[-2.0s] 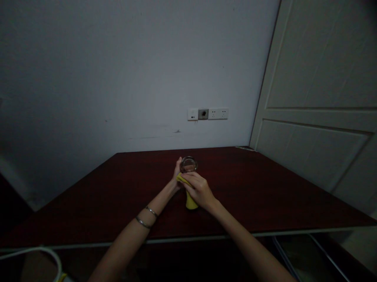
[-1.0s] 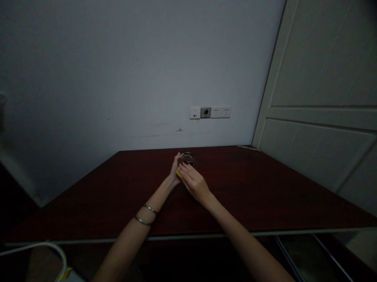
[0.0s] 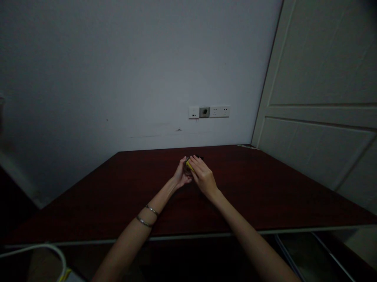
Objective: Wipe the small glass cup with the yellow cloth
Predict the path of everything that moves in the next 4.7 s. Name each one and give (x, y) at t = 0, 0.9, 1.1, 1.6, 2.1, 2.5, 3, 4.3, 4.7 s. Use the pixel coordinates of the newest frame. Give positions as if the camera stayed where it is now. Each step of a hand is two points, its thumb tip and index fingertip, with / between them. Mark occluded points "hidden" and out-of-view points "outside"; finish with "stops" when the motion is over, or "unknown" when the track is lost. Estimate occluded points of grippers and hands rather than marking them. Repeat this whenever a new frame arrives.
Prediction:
yellow cloth with dark backing: (190, 167) (190, 169) (192, 168) (192, 170) (190, 171) (184, 178) (196, 164) (188, 176) (192, 183)
left hand: (185, 158)/(192, 167) (183, 156)/(192, 165) (183, 156)/(191, 166) (183, 156)/(192, 165) (184, 156)/(193, 165) (186, 158)/(194, 167) (190, 160)/(196, 171) (179, 156)/(193, 161) (183, 154)/(193, 157)
right hand: (192, 170)/(186, 161) (193, 173)/(187, 165) (194, 172)/(188, 163) (196, 175)/(189, 166) (193, 176)/(186, 167) (189, 181)/(181, 172) (197, 166)/(192, 157) (191, 179)/(184, 173) (192, 178)/(186, 170)

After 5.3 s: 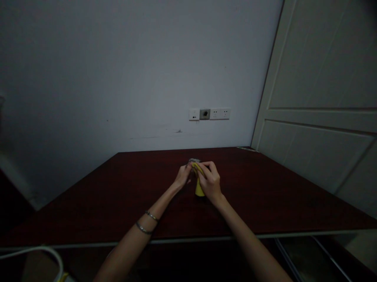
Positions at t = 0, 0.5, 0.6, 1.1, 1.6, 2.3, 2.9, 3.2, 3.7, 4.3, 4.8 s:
small clear glass cup: (193, 166) (195, 165) (195, 165) (194, 166) (200, 176) (195, 172) (199, 169) (200, 170) (198, 167) stops
yellow cloth with dark backing: (199, 181) (201, 171) (201, 170) (202, 171) (207, 176) (201, 174) (210, 171) (211, 170) (208, 169) stops
left hand: (191, 163)/(194, 172) (199, 169)/(196, 162) (199, 169)/(194, 160) (202, 176)/(191, 157) (203, 189)/(200, 164) (199, 179)/(194, 164) (202, 177)/(193, 158) (204, 180)/(198, 160) (203, 176)/(193, 160) stops
right hand: (199, 170)/(195, 162) (204, 156)/(203, 152) (201, 155)/(199, 151) (203, 157)/(199, 153) (202, 160)/(200, 161) (200, 160)/(195, 163) (208, 158)/(203, 162) (209, 156)/(202, 160) (210, 158)/(201, 157) stops

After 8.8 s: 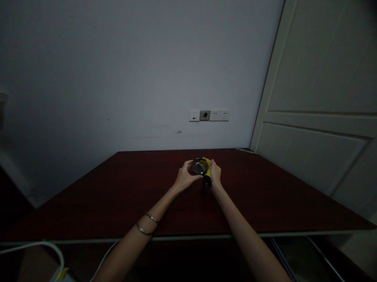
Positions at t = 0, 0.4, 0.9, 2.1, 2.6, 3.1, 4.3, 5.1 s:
small clear glass cup: (199, 167) (193, 166) (197, 166) (192, 162) (194, 164) (189, 163) (192, 165) (196, 170)
yellow cloth with dark backing: (208, 172) (202, 169) (204, 169) (199, 164) (200, 165) hidden (200, 165) (204, 166)
left hand: (202, 178)/(194, 161) (197, 173)/(190, 162) (200, 172)/(196, 162) (191, 165)/(189, 159) (193, 169)/(190, 161) (193, 168)/(185, 158) (196, 171)/(187, 159) (199, 179)/(193, 161)
right hand: (211, 159)/(205, 160) (206, 159)/(201, 156) (207, 159)/(201, 158) (203, 155)/(196, 155) (202, 154)/(195, 155) unknown

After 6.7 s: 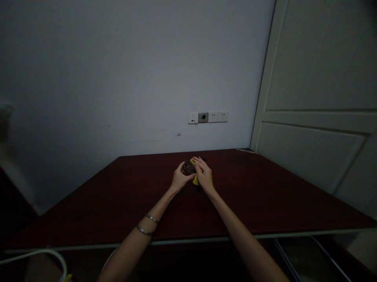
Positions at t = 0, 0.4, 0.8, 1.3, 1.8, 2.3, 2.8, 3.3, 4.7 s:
small clear glass cup: (188, 168) (188, 168) (189, 167) (188, 166) (188, 168) (198, 180) (198, 184) (191, 167) hidden
yellow cloth with dark backing: (196, 174) (196, 173) (196, 169) (196, 168) (198, 171) (200, 171) (197, 175) (197, 163) hidden
left hand: (195, 174)/(189, 162) (194, 175)/(187, 161) (194, 174)/(187, 161) (194, 174)/(186, 159) (194, 177)/(188, 161) (194, 190)/(203, 172) (193, 193)/(203, 176) (192, 175)/(192, 161) (189, 168)/(184, 160)
right hand: (196, 164)/(192, 160) (195, 175)/(191, 164) (196, 180)/(191, 163) (207, 176)/(193, 160) (205, 177)/(191, 161) (212, 175)/(191, 167) (211, 177)/(190, 173) (209, 168)/(191, 161) unknown

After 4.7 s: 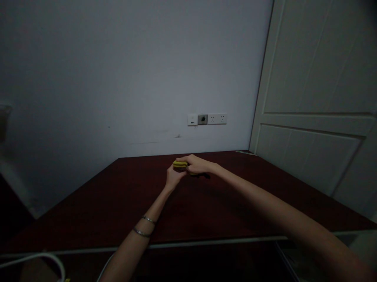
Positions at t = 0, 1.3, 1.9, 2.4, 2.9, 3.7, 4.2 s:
small clear glass cup: hidden (182, 165) (184, 166) (194, 167) (228, 169) (237, 174) (237, 175)
left hand: (188, 170)/(183, 163) (184, 168)/(180, 160) (187, 170)/(183, 161) (197, 175)/(193, 163) (233, 177)/(226, 166) (243, 183)/(234, 173) (242, 183)/(234, 174)

